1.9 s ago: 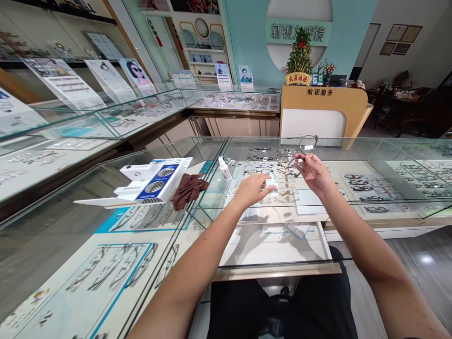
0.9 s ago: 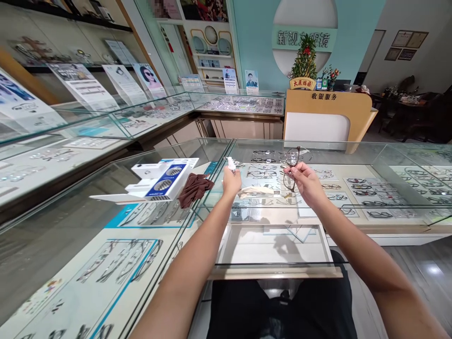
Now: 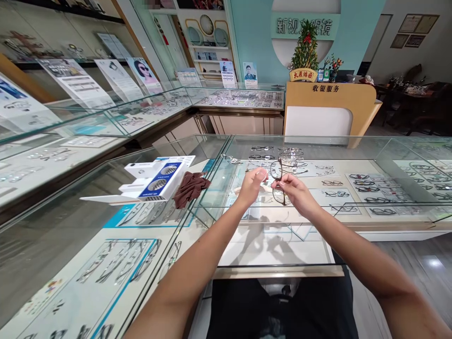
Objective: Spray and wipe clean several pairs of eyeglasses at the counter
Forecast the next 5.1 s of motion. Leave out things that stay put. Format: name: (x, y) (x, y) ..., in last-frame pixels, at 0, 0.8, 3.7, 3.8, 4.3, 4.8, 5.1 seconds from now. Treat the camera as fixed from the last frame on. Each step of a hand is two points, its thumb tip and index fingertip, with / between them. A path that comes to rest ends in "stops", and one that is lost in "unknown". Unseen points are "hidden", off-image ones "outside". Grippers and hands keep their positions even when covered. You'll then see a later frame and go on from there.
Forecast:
thin brown-rimmed eyeglasses: (278, 183) (286, 174) (291, 171) stops
small white spray bottle: (262, 179) (270, 183) (224, 168) stops
beige cleaning cloth: (264, 191) (264, 191) (282, 196) (282, 196) (285, 196) stops
left hand: (267, 168)/(264, 181) (276, 178)/(269, 187) (284, 179)/(284, 184) (284, 179)/(284, 187) (291, 193)/(289, 188) (291, 188)/(288, 189) (293, 194)/(290, 187)
right hand: (277, 180)/(282, 185) (287, 172)/(291, 178) stops

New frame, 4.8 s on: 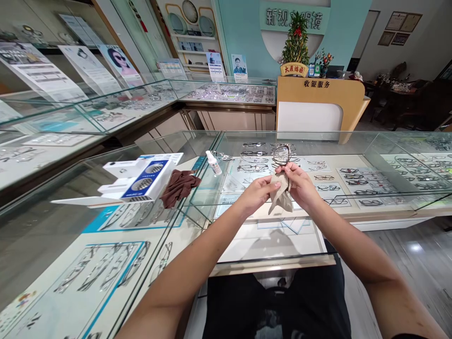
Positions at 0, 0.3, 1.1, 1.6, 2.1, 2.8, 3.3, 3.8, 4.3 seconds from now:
thin brown-rimmed eyeglasses: (283, 166) (283, 165) (278, 169) (281, 167) (282, 168) (278, 168) (281, 166) (280, 169) (273, 179)
beige cleaning cloth: (280, 193) (280, 193) (274, 197) (276, 195) (277, 192) (270, 195) (274, 193) (270, 195) (259, 186)
left hand: (283, 182)/(281, 184) (286, 188)/(283, 182) (278, 177)/(276, 184) (283, 187)/(282, 184) (283, 184)/(280, 180) (283, 179)/(275, 181) (283, 185)/(279, 181) (273, 170)/(275, 181) (249, 157)/(263, 165)
right hand: (284, 166)/(286, 171) (283, 166)/(286, 172) (277, 172)/(280, 176) (283, 167)/(286, 173) (282, 169)/(286, 173) (278, 170)/(281, 175) (282, 165)/(286, 171) (279, 169)/(282, 174) (272, 176)/(277, 182)

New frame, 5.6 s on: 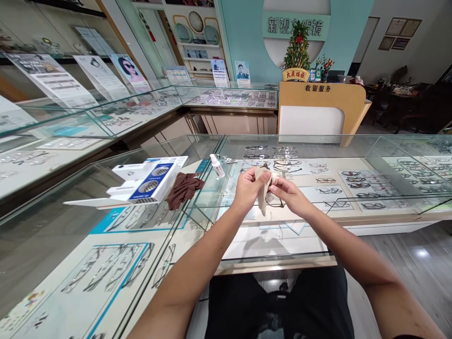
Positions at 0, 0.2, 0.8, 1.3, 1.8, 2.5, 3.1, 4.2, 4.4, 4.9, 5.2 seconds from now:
thin brown-rimmed eyeglasses: (271, 186) (272, 185) (272, 185) (271, 184) (281, 169) (287, 144) (276, 117) (274, 116) (273, 115) (272, 112) (271, 111)
beige cleaning cloth: (263, 188) (264, 187) (263, 179) (263, 183) (242, 166) (226, 146) (221, 130) (213, 131) (209, 133) (205, 134) (203, 132)
left hand: (272, 172)/(264, 177) (263, 165)/(264, 177) (276, 177)/(266, 174) (255, 160)/(261, 169) (259, 161)/(254, 165) (276, 166)/(256, 117) (265, 137)/(235, 104) (259, 139)/(234, 103) (256, 138)/(234, 102) (255, 130)/(222, 97) (255, 130)/(218, 100)
right hand: (268, 186)/(272, 190) (269, 184)/(273, 189) (269, 185)/(267, 188) (273, 181)/(273, 187) (283, 162)/(285, 171) (298, 129)/(298, 149) (295, 137)/(311, 104) (302, 134)/(312, 104) (302, 132)/(309, 103) (298, 132)/(300, 103) (299, 130)/(300, 100)

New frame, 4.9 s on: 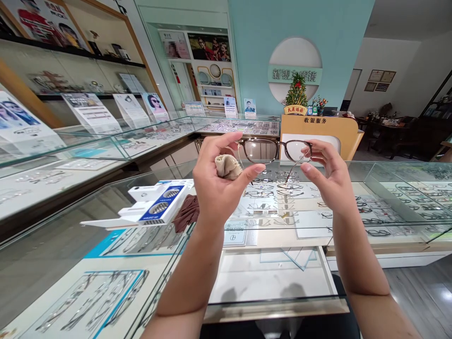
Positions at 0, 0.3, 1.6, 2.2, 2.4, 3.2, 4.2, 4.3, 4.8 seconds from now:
left hand: (266, 163)/(243, 140) (267, 164)/(240, 142) (264, 159)/(246, 141) (263, 160)/(245, 136) (264, 158)/(244, 136) (269, 166)/(236, 142) (265, 163)/(241, 137) (266, 163)/(243, 136) (267, 162)/(241, 131)
right hand: (300, 164)/(301, 142) (301, 163)/(301, 140) (305, 159)/(309, 135) (303, 163)/(310, 132) (301, 165)/(306, 133) (295, 163)/(303, 132) (294, 165)/(307, 138) (294, 166)/(311, 137) (286, 171)/(303, 137)

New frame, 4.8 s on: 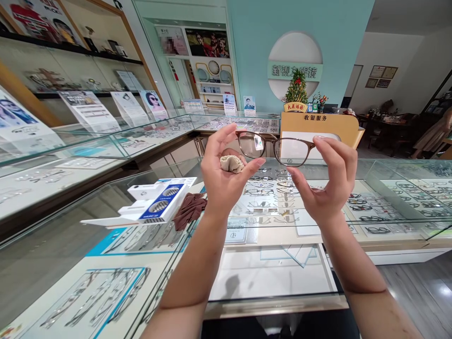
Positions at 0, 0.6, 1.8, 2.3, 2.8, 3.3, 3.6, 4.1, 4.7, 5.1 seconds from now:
thin brown-rimmed eyeglasses: (274, 147) (277, 148) (278, 150) (276, 153) (273, 151) (272, 153) (269, 156) (283, 168) (261, 179) (257, 164)
beige cleaning cloth: (232, 164) (235, 170) (235, 167) (232, 172) (232, 171) (229, 168) (226, 174) (266, 197) (253, 214) (249, 214)
left hand: (266, 160)/(240, 128) (265, 162)/(236, 133) (272, 163)/(244, 134) (271, 164)/(235, 140) (268, 161)/(235, 136) (262, 160)/(235, 140) (261, 163)/(226, 140) (276, 155)/(278, 167) (264, 175)/(267, 190) (273, 190)/(259, 198)
right hand: (286, 169)/(303, 134) (315, 147)/(305, 135) (315, 146)/(306, 144) (312, 145)/(304, 150) (305, 147)/(299, 150) (310, 148)/(301, 145) (308, 148)/(297, 146) (280, 172)/(276, 158) (264, 183)/(262, 184) (261, 166)/(261, 169)

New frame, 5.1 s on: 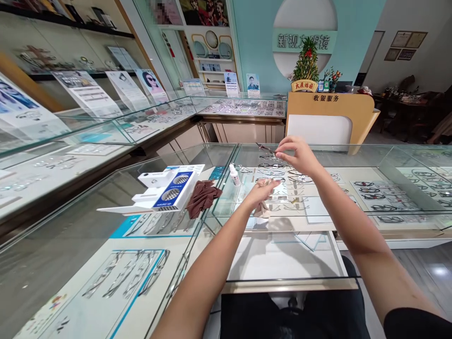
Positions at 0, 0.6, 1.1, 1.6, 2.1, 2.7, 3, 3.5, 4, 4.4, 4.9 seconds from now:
beige cleaning cloth: (261, 202) (271, 193) (271, 192) (272, 194) (270, 203) (273, 202) (275, 202) (278, 196) (272, 184) (267, 181) (283, 193)
thick black-rimmed eyeglasses: hidden hidden hidden (271, 149) (277, 169) (292, 183) (295, 186) (293, 189) (298, 190) (299, 186) (300, 183)
left hand: (285, 179)/(271, 187) (282, 188)/(272, 193) (282, 188)/(273, 192) (282, 187)/(272, 192) (282, 176)/(279, 181) (293, 181)/(284, 185) (297, 185)/(287, 189) (296, 187)/(287, 193) (275, 181)/(278, 182) (272, 175)/(271, 172) (290, 194)/(292, 194)
right hand: (273, 153)/(273, 156) (275, 159)/(273, 161) (272, 158)/(272, 162) (275, 151)/(273, 155) (290, 180)/(278, 174) (294, 179)/(292, 184) (295, 186)/(294, 187) (294, 189)/(295, 191) (300, 190)/(303, 191) (300, 186)/(304, 186) (303, 183)/(307, 186)

